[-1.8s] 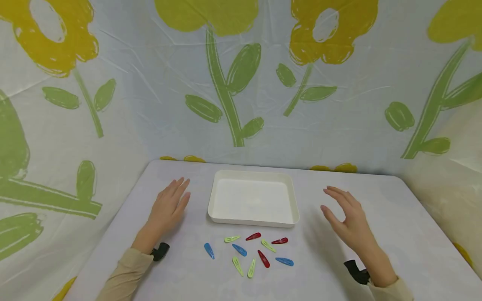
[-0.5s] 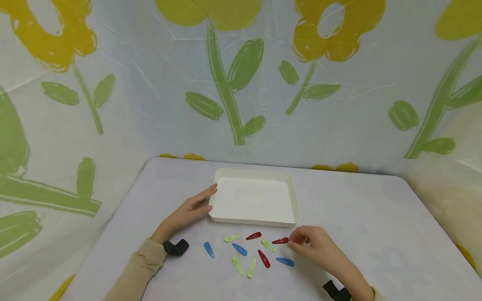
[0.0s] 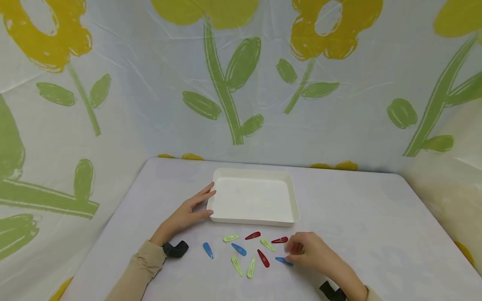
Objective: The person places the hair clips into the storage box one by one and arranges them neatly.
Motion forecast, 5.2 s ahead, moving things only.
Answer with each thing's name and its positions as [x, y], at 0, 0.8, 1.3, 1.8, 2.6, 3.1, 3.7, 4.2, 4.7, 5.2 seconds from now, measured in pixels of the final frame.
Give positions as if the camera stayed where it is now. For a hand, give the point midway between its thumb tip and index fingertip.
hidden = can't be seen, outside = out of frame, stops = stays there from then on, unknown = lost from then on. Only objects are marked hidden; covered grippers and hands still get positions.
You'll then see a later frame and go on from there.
blue hair clip: [284, 261] [282, 260] [281, 261] [281, 261] [277, 251] [273, 242] [271, 228] [267, 216] [260, 200] [252, 184]
right hand: [288, 259] [287, 264] [286, 265] [287, 265] [283, 256] [280, 248] [277, 234] [273, 223] [264, 207] [256, 191]

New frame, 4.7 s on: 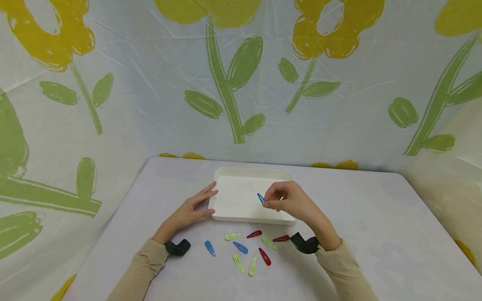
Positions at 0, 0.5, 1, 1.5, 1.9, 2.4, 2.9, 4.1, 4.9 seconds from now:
blue hair clip: [261, 199] [254, 183] [248, 171] [245, 161] [240, 160] [233, 165] [231, 174] [228, 185] [229, 189]
right hand: [266, 205] [258, 190] [251, 177] [247, 165] [241, 162] [235, 167] [231, 175] [230, 185] [231, 189]

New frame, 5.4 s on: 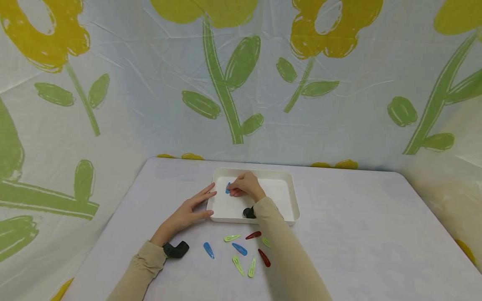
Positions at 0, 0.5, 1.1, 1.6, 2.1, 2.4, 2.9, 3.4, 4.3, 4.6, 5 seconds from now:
right hand: [230, 189] [230, 187] [232, 182] [235, 175] [241, 176] [243, 187] [239, 221] [237, 245] [238, 252] stops

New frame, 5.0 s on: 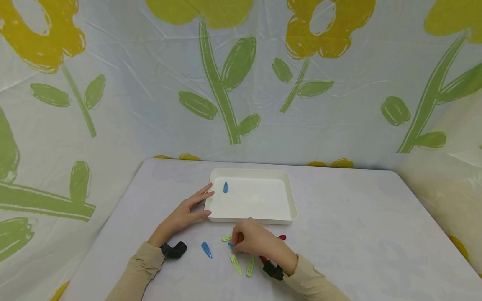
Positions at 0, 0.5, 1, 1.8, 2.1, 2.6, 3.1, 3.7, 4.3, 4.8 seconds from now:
blue hair clip: [231, 245] [230, 240] [231, 227] [232, 201] [232, 191] [232, 176] [235, 169] [239, 166] [236, 174] [237, 182]
right hand: [234, 252] [234, 246] [234, 232] [233, 204] [231, 192] [231, 177] [235, 168] [240, 166] [237, 173] [238, 181]

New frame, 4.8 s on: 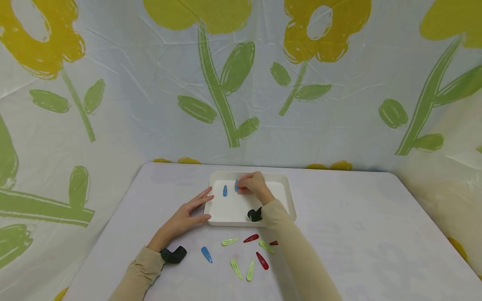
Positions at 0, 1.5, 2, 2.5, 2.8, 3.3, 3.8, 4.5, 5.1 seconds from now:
right hand: [238, 185] [238, 190] [238, 190] [239, 188] [237, 187] [234, 186] [222, 204] [205, 250] [209, 256]

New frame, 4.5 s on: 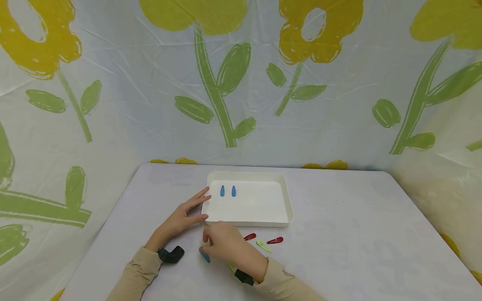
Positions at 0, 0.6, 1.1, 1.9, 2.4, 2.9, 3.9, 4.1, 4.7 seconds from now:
blue hair clip: [205, 255] [203, 251] [200, 253] [202, 255] [203, 255] [204, 247] [208, 230] [208, 227] [215, 213]
right hand: [203, 249] [206, 255] [206, 259] [208, 260] [207, 257] [208, 257] [207, 242] [206, 239] [213, 216]

